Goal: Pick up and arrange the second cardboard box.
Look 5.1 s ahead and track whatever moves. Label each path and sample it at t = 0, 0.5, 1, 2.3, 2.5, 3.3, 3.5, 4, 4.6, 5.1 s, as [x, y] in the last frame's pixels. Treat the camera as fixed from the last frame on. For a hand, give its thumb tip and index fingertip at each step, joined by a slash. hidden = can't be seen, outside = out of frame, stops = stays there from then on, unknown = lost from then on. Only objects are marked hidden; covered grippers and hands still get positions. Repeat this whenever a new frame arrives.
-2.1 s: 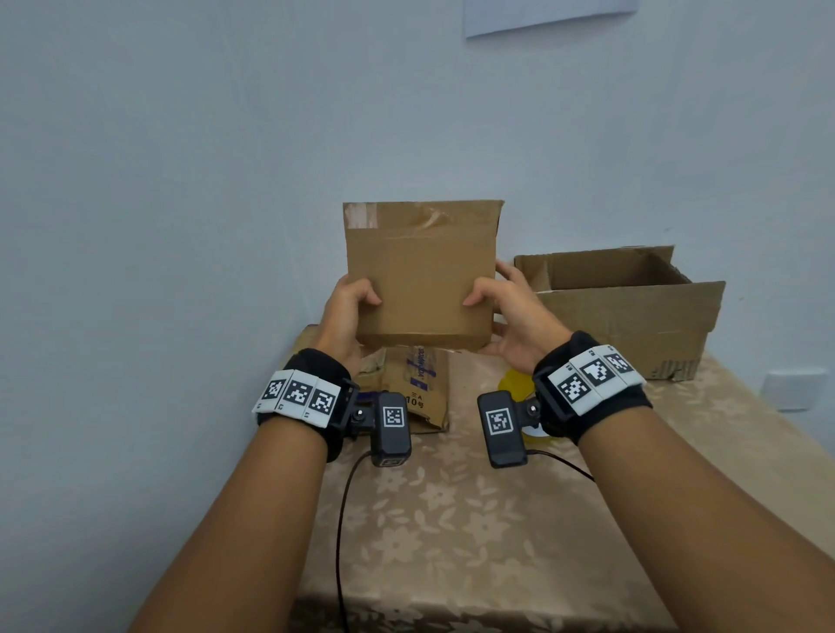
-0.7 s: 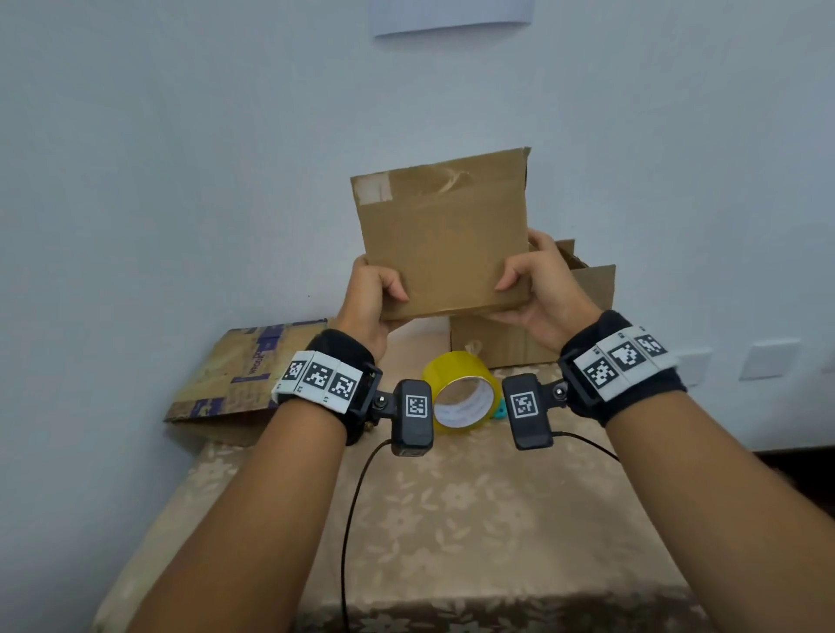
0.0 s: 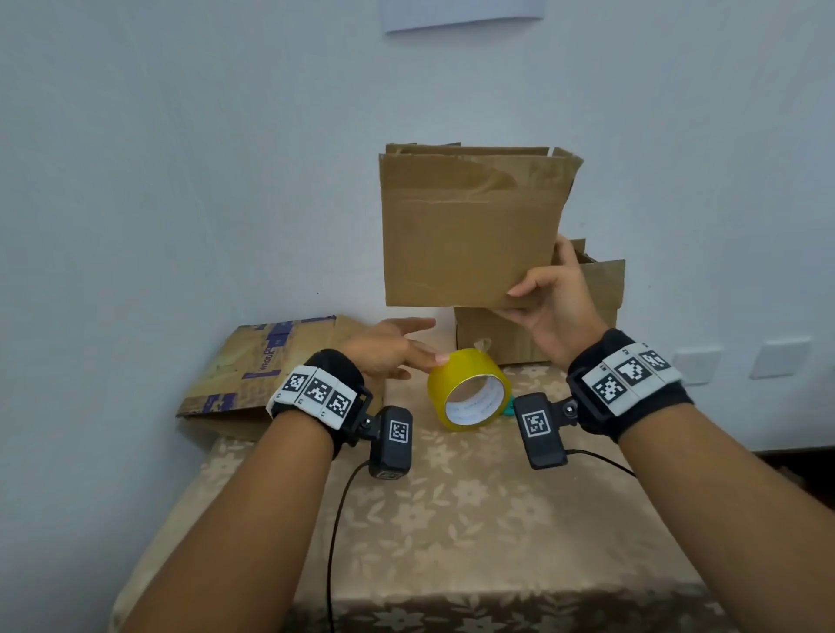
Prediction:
small brown cardboard box: [472, 228] [478, 279] [514, 285] [525, 283] [527, 298] [485, 358] [491, 365] [493, 373] [488, 372] [485, 375]
yellow tape roll: [468, 389] [391, 369] [386, 399] stops
small teal cutter: [509, 410] [509, 410] [509, 410] [477, 415] [448, 386] hidden hidden hidden hidden hidden
left hand: [447, 359]/[436, 326] [377, 344]/[389, 323] [402, 304]/[405, 292] [484, 413]/[488, 403] [433, 381]/[438, 374] [434, 296]/[437, 321] [444, 303]/[446, 328] [440, 260]/[459, 305] [463, 315]/[464, 314] [434, 322]/[458, 309]
right hand: [516, 299]/[525, 234] [530, 345]/[514, 279] [558, 352]/[541, 287] [563, 360]/[547, 292] [557, 375]/[542, 306] [549, 275]/[507, 308] [564, 246]/[517, 270] [547, 290]/[520, 283] [541, 298]/[521, 285] [541, 303]/[524, 282]

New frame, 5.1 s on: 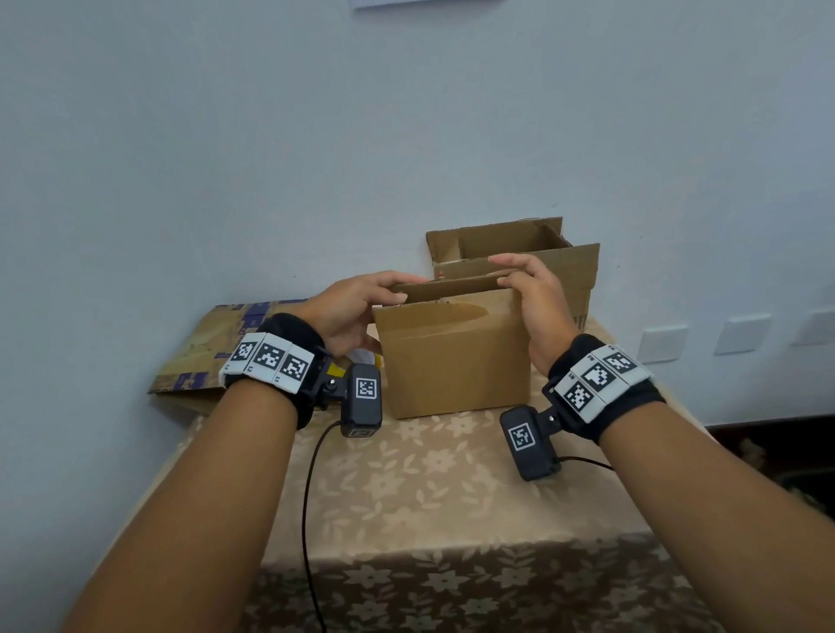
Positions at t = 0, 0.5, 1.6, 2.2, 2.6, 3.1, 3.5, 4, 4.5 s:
left hand: [404, 300]/[428, 287] [404, 303]/[427, 286] [389, 265]/[396, 294] [423, 285]/[411, 298] [425, 306]/[388, 274] [390, 267]/[413, 278] [393, 263]/[425, 279] [425, 318]/[430, 315] [416, 308]/[420, 301]
right hand: [508, 280]/[491, 260] [494, 280]/[485, 257] [511, 275]/[500, 264] [504, 264]/[495, 259] [489, 281]/[485, 266] [500, 259]/[482, 281] [500, 264]/[497, 278] [499, 282]/[491, 271] [502, 293]/[481, 268]

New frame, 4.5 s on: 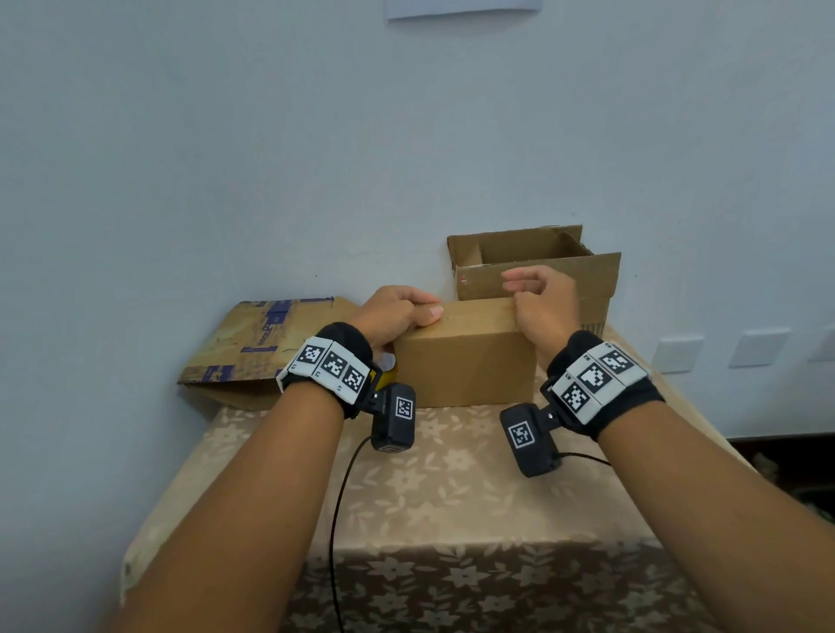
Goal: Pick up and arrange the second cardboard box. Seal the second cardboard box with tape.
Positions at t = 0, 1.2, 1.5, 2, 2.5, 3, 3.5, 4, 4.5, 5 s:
small brown cardboard box: [466, 354] [451, 355] [445, 359] [456, 358] stops
yellow tape roll: [386, 368] [347, 365] [345, 366] [330, 339] [337, 269] [386, 245] [441, 220] [446, 222] [444, 225] [438, 225]
left hand: [440, 310]/[443, 303] [356, 325]/[333, 336] [370, 332]/[344, 339] [341, 310]/[333, 315] [353, 227]/[336, 231] [375, 213]/[369, 225] [392, 214]/[393, 219] [392, 228]/[396, 233] [394, 236]/[397, 247] [398, 227]/[403, 233]
right hand: [525, 298]/[505, 272] [399, 298]/[384, 299] [392, 297]/[379, 294] [395, 272]/[372, 259] [359, 304]/[373, 251] [409, 265]/[394, 252] [457, 240]/[448, 228] [446, 247]/[453, 237] [441, 252]/[453, 241] [435, 264]/[448, 260]

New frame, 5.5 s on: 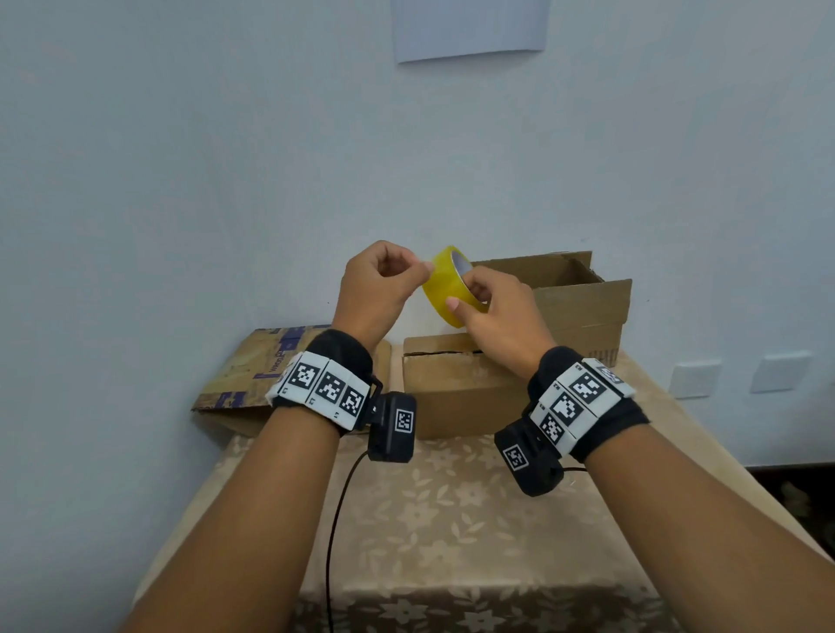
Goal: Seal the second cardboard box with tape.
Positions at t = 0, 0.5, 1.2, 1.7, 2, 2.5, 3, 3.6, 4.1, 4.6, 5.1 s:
small brown cardboard box: [470, 388] [470, 388] [470, 388] [470, 388] [470, 388] [468, 387] [450, 356] [395, 312] [427, 317] [425, 354] [425, 354]
yellow tape roll: [453, 286] [446, 293] [450, 289] [460, 293] [455, 289] [472, 286] [486, 259] [489, 287] [484, 303] [484, 310] [477, 332]
left hand: [426, 263]/[418, 268] [421, 272]/[413, 288] [429, 264]/[429, 269] [439, 259]/[439, 261] [426, 268]/[439, 257] [460, 336]/[431, 314] [433, 358]/[411, 318] [393, 290]/[349, 290] [441, 336]/[403, 317] [438, 334]/[387, 318] [450, 319]/[402, 298]
right hand: [449, 300]/[458, 306] [446, 313]/[451, 313] [453, 305]/[444, 242] [456, 289]/[439, 257] [452, 300]/[430, 275] [463, 277]/[461, 258] [485, 237]/[487, 227] [489, 264]/[490, 252] [481, 279]/[481, 268] [480, 286]/[480, 276] [473, 285]/[470, 293]

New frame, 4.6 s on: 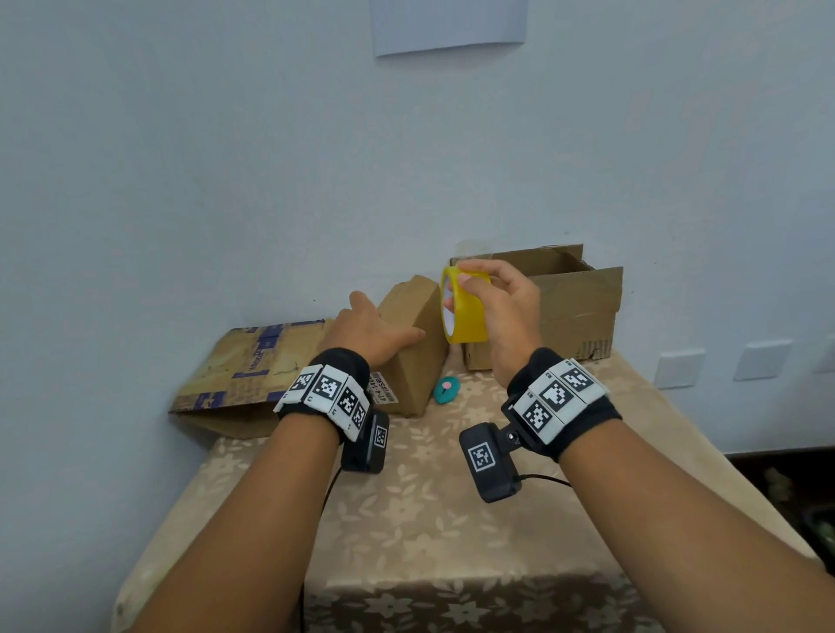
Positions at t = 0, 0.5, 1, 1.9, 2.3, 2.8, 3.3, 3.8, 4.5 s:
small brown cardboard box: [410, 350] [408, 349] [373, 323] stops
yellow tape roll: [466, 304] [460, 326] [473, 339] [457, 351] [469, 370] [474, 375] [456, 382] [464, 398] [482, 400]
left hand: [422, 330]/[372, 314] [433, 314]/[386, 294] [448, 253]/[440, 279] [442, 274]/[442, 283] [438, 269]/[441, 276] [456, 282]/[451, 292] [448, 287]/[445, 295] [446, 271]/[447, 278] [435, 257]/[444, 286]
right hand: [461, 280]/[461, 270] [455, 280]/[452, 288] [464, 273]/[460, 308] [437, 333]/[433, 315] [441, 339]/[439, 334] [441, 348]/[453, 334] [450, 371]/[435, 342] [446, 356]/[451, 344] [462, 308]/[454, 322]

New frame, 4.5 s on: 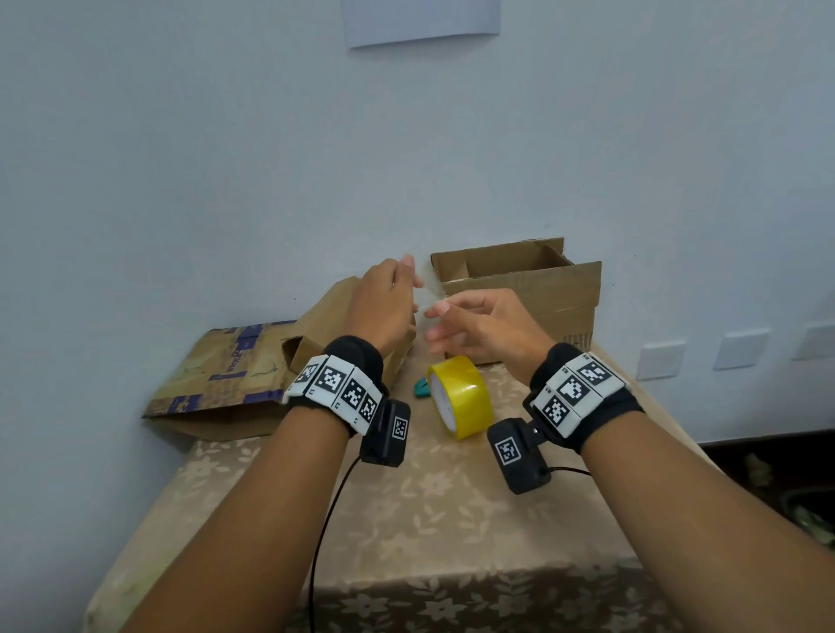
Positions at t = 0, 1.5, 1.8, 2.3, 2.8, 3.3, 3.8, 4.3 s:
yellow tape roll: [459, 397] [452, 399] [462, 394] [468, 400] [479, 397] [480, 390] [470, 382] [470, 379]
small teal cutter: [423, 388] [423, 388] [432, 384] [439, 395] [447, 395] [441, 372] [441, 324] [434, 334]
left hand: [409, 253]/[420, 283] [407, 303]/[422, 307] [428, 361]/[428, 356] [433, 394]/[421, 391] [439, 412]/[426, 391] [445, 370]/[436, 361] [436, 329]/[430, 313] [436, 330]/[442, 340]
right hand: [437, 304]/[431, 318] [462, 320]/[438, 346] [470, 308]/[450, 344] [459, 316]/[447, 344] [459, 322]/[452, 337] [469, 320]/[460, 329] [473, 315]/[459, 323] [476, 308]/[453, 322]

